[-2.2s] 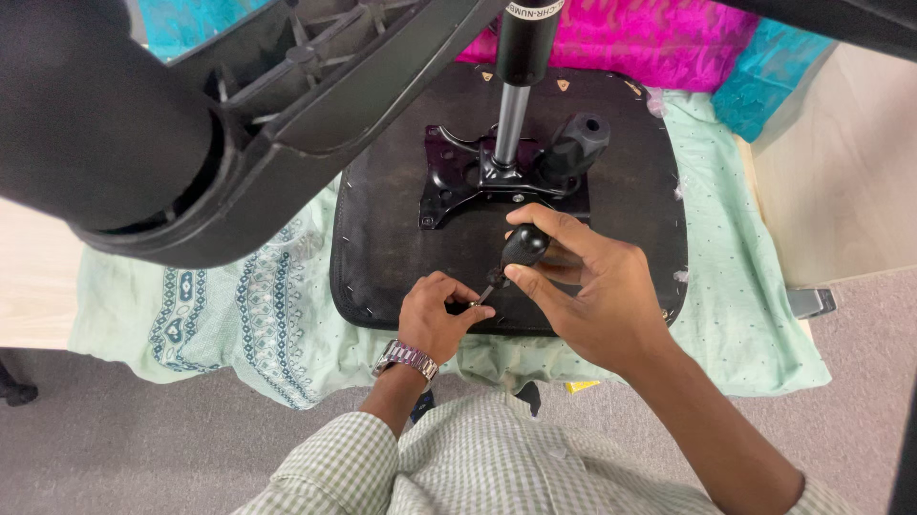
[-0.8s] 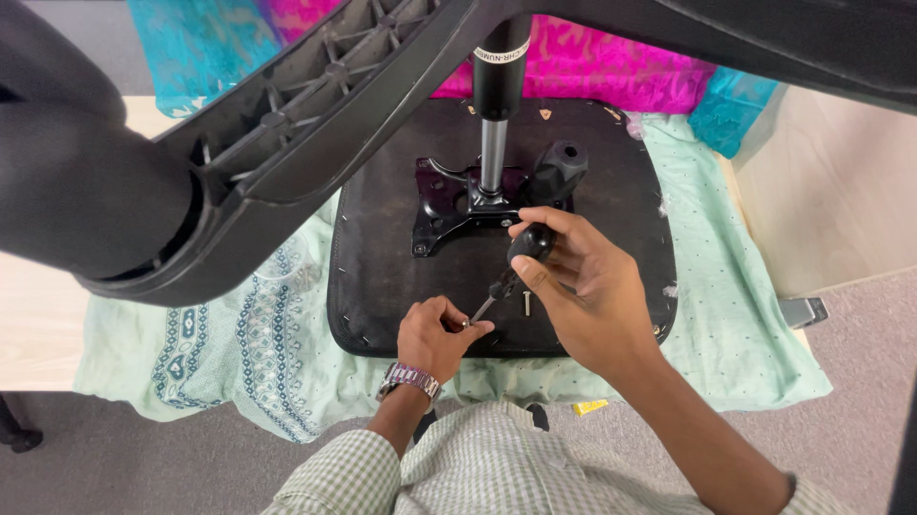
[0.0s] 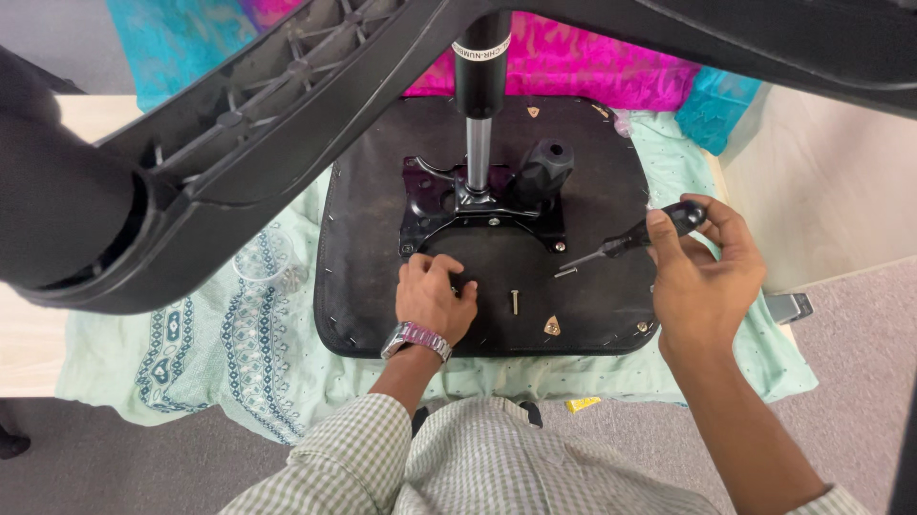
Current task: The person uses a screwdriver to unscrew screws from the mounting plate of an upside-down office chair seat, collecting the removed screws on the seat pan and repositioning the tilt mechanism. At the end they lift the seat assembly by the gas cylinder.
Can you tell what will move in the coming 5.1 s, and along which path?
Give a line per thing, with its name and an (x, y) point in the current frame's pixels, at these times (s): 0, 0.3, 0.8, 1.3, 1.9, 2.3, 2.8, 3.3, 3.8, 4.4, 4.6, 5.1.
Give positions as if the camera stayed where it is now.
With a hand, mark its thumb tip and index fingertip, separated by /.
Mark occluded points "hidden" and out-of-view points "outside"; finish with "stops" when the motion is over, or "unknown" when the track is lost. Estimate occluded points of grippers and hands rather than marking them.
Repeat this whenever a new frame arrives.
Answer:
black-handled screwdriver: (638, 236) (646, 214) (633, 195) (627, 192) (620, 193) (614, 191) (616, 191) (613, 193) (610, 196) (606, 191) (604, 192) (615, 199)
left hand: (469, 285)/(456, 269) (554, 256)/(554, 244) (567, 252)/(565, 246) (566, 251)/(567, 244) (573, 254)/(567, 246) (572, 253)/(566, 247) (572, 254)/(565, 248) (571, 251)/(565, 246) (570, 253)/(563, 247) (568, 251)/(570, 244) (573, 249)/(569, 243) (572, 254)/(556, 241)
right hand: (654, 217)/(681, 199) (663, 199)/(698, 163) (645, 188)/(666, 150) (640, 187)/(655, 149) (631, 187)/(646, 149) (624, 185)/(636, 147) (617, 177)/(626, 144) (618, 177)/(623, 160) (608, 183)/(624, 160) (614, 178)/(625, 153) (603, 184)/(610, 161) (617, 189)/(629, 170)

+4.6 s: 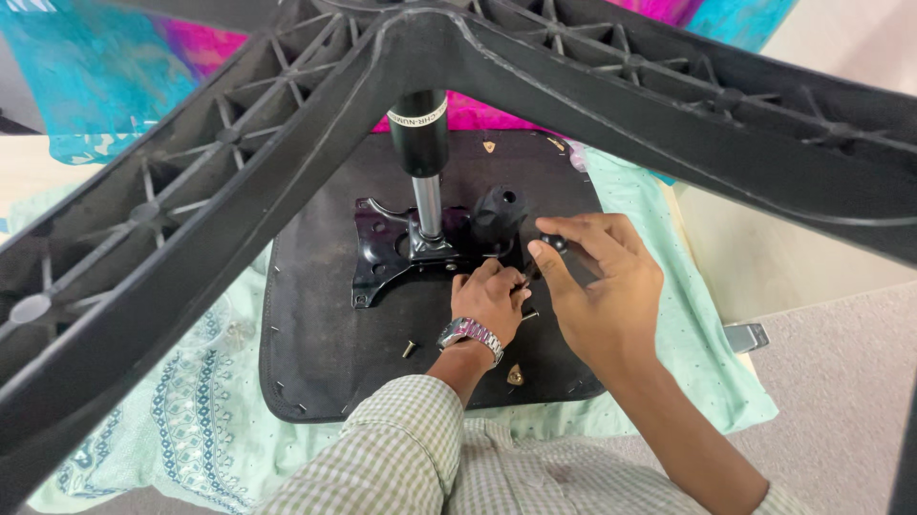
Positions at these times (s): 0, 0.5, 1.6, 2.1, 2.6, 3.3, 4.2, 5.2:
right hand: (540, 250)/(546, 226) (554, 255)/(566, 234) (561, 244)/(557, 216) (555, 243)/(553, 213) (565, 248)/(559, 221) (534, 254)/(555, 218) (554, 241)/(550, 207) (561, 240)/(558, 209)

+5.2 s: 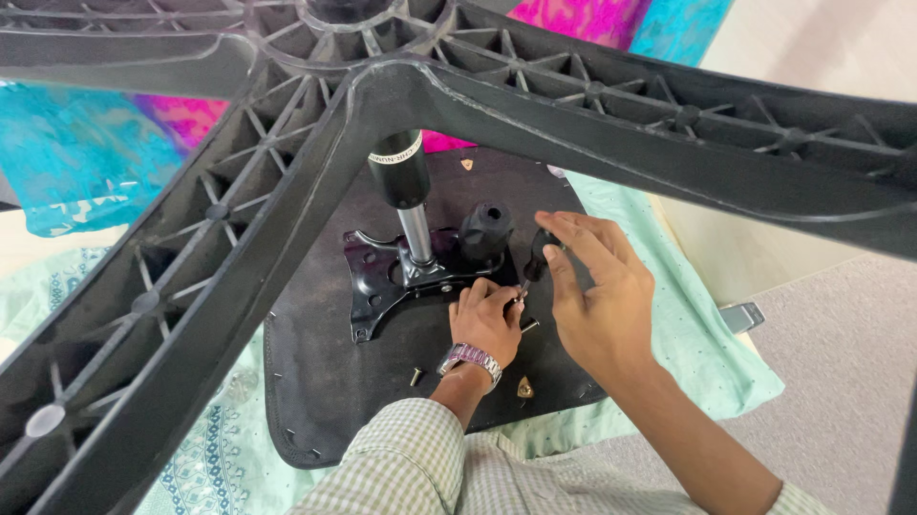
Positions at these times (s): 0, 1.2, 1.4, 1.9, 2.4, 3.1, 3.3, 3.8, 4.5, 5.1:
black-handled screwdriver: (537, 257) (534, 260) (529, 267) (533, 270) (532, 277) (527, 270) (526, 271) (538, 265) stops
right hand: (551, 250)/(544, 219) (527, 261)/(538, 228) (534, 253)/(535, 227) (532, 256)/(538, 233) (532, 256)/(538, 238) (530, 265)/(526, 237) (533, 262)/(523, 232) (551, 258)/(546, 225) (543, 241)/(545, 220) (533, 245)/(543, 221)

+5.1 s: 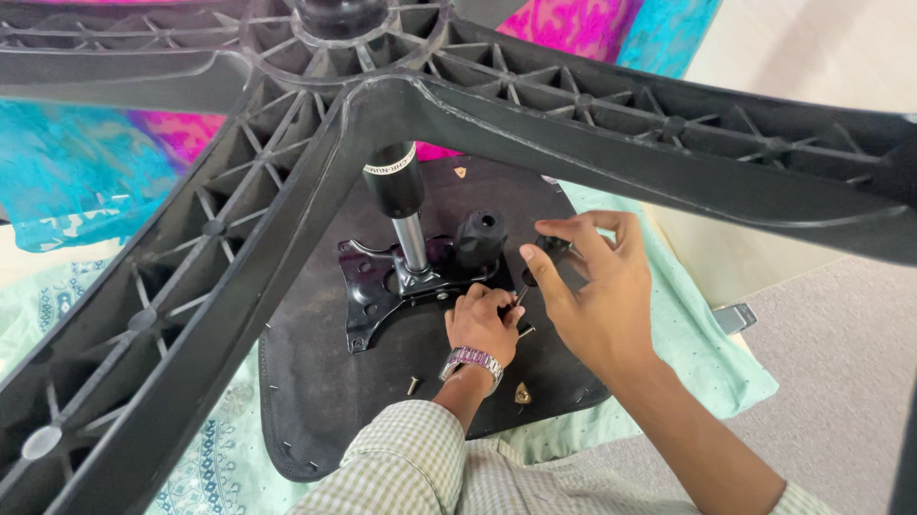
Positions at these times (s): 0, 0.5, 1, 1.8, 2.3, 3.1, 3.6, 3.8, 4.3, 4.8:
left hand: (516, 312)/(512, 307) (523, 316)/(514, 299) (517, 313)/(510, 304) (518, 317)/(514, 297) (525, 323)/(513, 306) stops

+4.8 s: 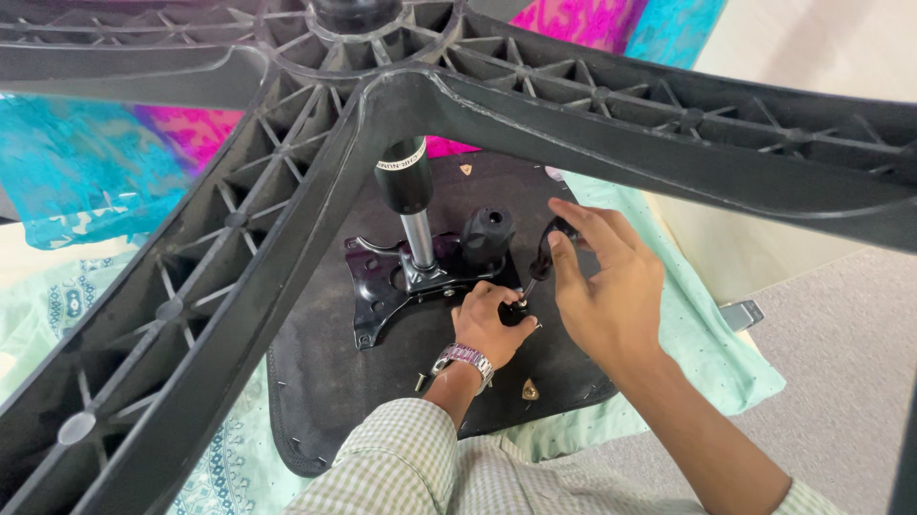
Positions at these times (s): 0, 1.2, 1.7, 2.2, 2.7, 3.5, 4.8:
left hand: (533, 323)/(518, 301) (521, 307)/(516, 298) (523, 305)/(513, 298) (525, 309)/(514, 298) (524, 307)/(520, 298) (530, 317)/(519, 294) (520, 308)/(518, 302)
right hand: (554, 239)/(557, 206) (549, 247)/(537, 220) (545, 247)/(542, 212) (555, 245)/(578, 213) (538, 246)/(543, 223) (538, 243)/(543, 210) (546, 244)/(550, 221)

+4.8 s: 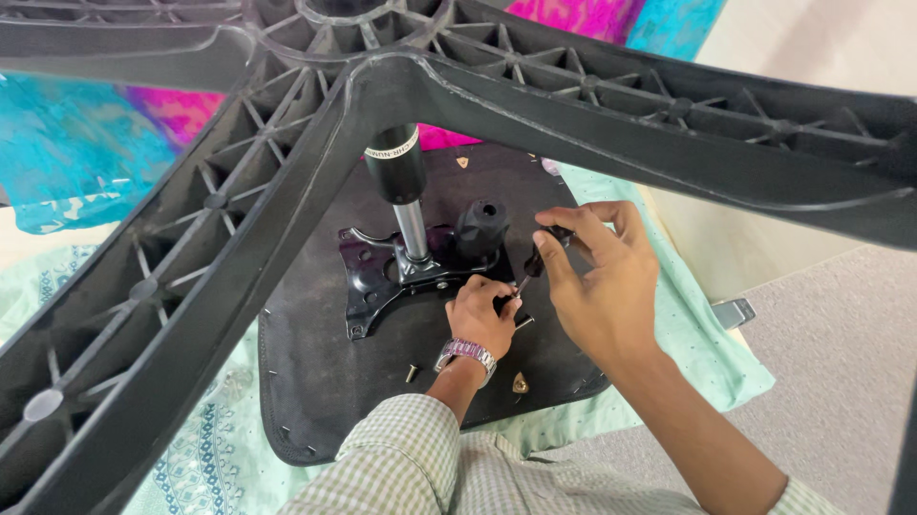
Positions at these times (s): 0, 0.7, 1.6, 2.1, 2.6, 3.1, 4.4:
black-handled screwdriver: (537, 257) (544, 242) (540, 260) (536, 253) (532, 254) (580, 250) (559, 296)
metal screw: (514, 295) (514, 294) (515, 294) (515, 296) (514, 297) (506, 298) (433, 332)
left hand: (515, 302)/(513, 296) (512, 302)/(514, 293) (518, 301)/(511, 293) (522, 302)/(513, 295) (524, 303)/(506, 301) (517, 308)/(504, 302) (389, 317)/(331, 288)
right hand: (540, 235)/(544, 212) (550, 238)/(555, 198) (531, 253)/(541, 224) (534, 248)/(543, 215) (532, 252)/(537, 214) (603, 232)/(621, 200) (507, 254)/(515, 200)

